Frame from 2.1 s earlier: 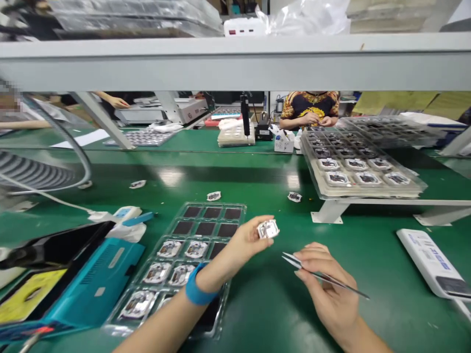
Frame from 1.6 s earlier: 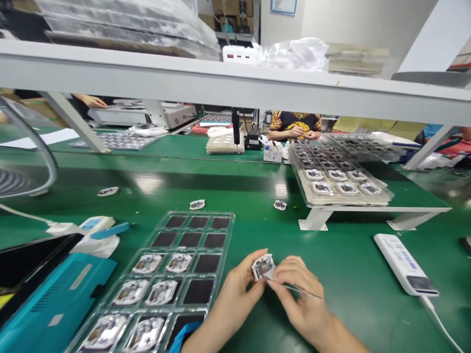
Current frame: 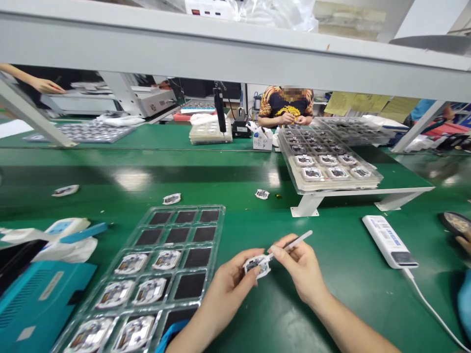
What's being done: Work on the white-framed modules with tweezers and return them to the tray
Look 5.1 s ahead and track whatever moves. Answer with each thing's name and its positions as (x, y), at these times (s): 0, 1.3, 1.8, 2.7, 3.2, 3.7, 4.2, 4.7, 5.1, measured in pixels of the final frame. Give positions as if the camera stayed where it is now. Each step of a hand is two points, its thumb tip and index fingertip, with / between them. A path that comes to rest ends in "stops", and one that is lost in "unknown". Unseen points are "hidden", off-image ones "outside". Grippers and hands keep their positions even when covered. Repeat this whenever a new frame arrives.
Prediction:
metal tweezers: (291, 244) (293, 247) (292, 254) (291, 247) (291, 245) (291, 250) (292, 252) (294, 251) (288, 251)
left hand: (263, 270)/(265, 255) (262, 264)/(264, 254) (253, 253)/(260, 252) (258, 264)/(265, 259) (262, 270)/(268, 257) (260, 273)/(267, 257) (259, 270)/(266, 258) (253, 255)/(260, 258) (256, 254)/(260, 265)
right hand: (271, 248)/(275, 251) (271, 250)/(275, 253) (272, 256)/(273, 255) (271, 249)/(275, 252) (271, 250)/(275, 253) (272, 255)/(275, 256) (272, 259)/(275, 261) (273, 254)/(277, 251) (270, 257)/(272, 256)

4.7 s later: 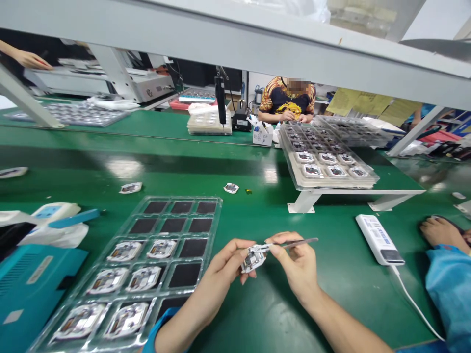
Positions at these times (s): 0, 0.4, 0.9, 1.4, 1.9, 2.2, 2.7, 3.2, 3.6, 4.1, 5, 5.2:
metal tweezers: (291, 244) (285, 244) (286, 268) (281, 256) (285, 251) (288, 249) (288, 247) (284, 251) stops
white-framed module: (254, 259) (252, 263) (248, 270) (246, 267) (250, 266) (252, 265) (252, 266) (253, 263) stops
left hand: (250, 246)/(256, 250) (253, 245)/(257, 256) (254, 248)/(254, 260) (257, 248)/(255, 261) (258, 249)/(255, 263) (257, 253)/(258, 258) (260, 259)/(260, 260) (259, 254)/(259, 258) stops
right hand: (271, 246)/(274, 244) (268, 248)/(269, 248) (264, 266)/(263, 271) (263, 257)/(263, 259) (265, 254)/(265, 257) (267, 253)/(268, 255) (268, 251)/(270, 251) (264, 254)/(265, 255) (265, 253)/(265, 256) (267, 250)/(270, 251) (269, 251)/(269, 252) (265, 254)/(266, 255)

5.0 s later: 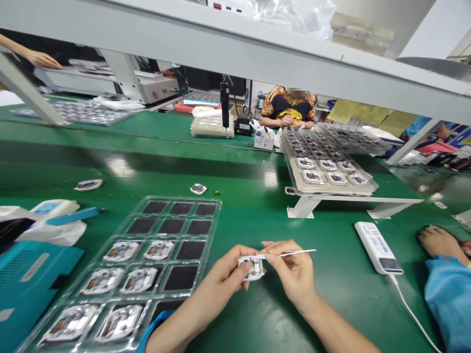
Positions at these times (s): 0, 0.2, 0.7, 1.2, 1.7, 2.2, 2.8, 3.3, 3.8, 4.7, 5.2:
metal tweezers: (288, 254) (287, 257) (288, 261) (287, 263) (291, 251) (289, 249) (288, 251) (297, 240) (284, 248) stops
white-framed module: (251, 268) (253, 266) (252, 266) (245, 272) (231, 212) (238, 191) (220, 195) stops
white-framed module: (198, 188) (198, 188) (198, 188) (198, 188) (198, 188) (198, 188) (167, 185) (241, 243) (253, 266) (248, 259) (248, 258)
left hand: (260, 260)/(261, 261) (259, 258)/(259, 261) (257, 255)/(258, 259) (256, 255)/(256, 257) (245, 219)/(244, 211) (243, 203)/(243, 194) (177, 177)/(173, 172) (243, 250)/(240, 220) (260, 278)/(249, 261) (252, 252)/(255, 251) (256, 253)/(253, 254)
right hand: (268, 256)/(268, 257) (264, 258)/(265, 260) (266, 259)/(266, 261) (264, 261)/(262, 264) (277, 250)/(274, 250) (275, 247)/(272, 248) (273, 249)/(271, 249) (285, 237)/(285, 237) (268, 248)/(269, 249) (266, 248)/(267, 251) (270, 247)/(272, 248)

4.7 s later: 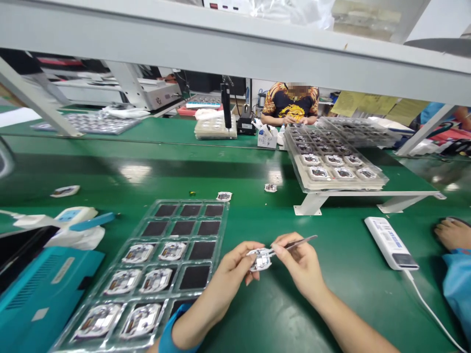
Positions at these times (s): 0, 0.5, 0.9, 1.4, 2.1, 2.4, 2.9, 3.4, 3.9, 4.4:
metal tweezers: (292, 245) (294, 245) (294, 245) (294, 256) (293, 243) (294, 242) (295, 244) (293, 255) (291, 249) (292, 247)
left hand: (262, 251)/(265, 250) (266, 252)/(263, 253) (266, 252)/(263, 252) (260, 247)/(265, 252) (268, 263)/(265, 255) (269, 265)/(267, 254) (268, 264)/(267, 252) (265, 249)/(264, 249) (259, 250)/(266, 254) (264, 254)/(269, 254)
right hand: (276, 246)/(276, 249) (279, 245)/(281, 246) (278, 247)/(279, 247) (271, 258)/(273, 260) (274, 247)/(278, 248) (276, 246)/(279, 247) (276, 247)/(279, 250) (275, 253)/(275, 255) (271, 251)/(273, 256) (274, 248)/(276, 250)

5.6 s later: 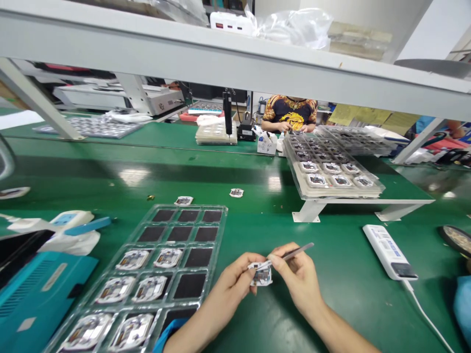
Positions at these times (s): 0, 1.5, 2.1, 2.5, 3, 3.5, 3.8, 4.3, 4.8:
metal tweezers: (290, 256) (292, 254) (291, 252) (291, 253) (294, 253) (290, 257) (293, 280) (293, 265) (291, 261)
left hand: (262, 266)/(268, 268) (258, 273)/(270, 264) (257, 268)/(269, 266) (261, 273)/(270, 265) (255, 253)/(260, 258) (260, 257)/(261, 269) (259, 259)/(257, 271) (262, 261)/(262, 273) (263, 261)/(261, 274)
right hand: (271, 257)/(273, 260) (275, 254)/(277, 257) (276, 252)/(276, 257) (275, 254)/(275, 258) (279, 254)/(280, 251) (273, 260)/(275, 261) (272, 280)/(269, 281) (272, 267)/(273, 269) (272, 265)/(275, 265)

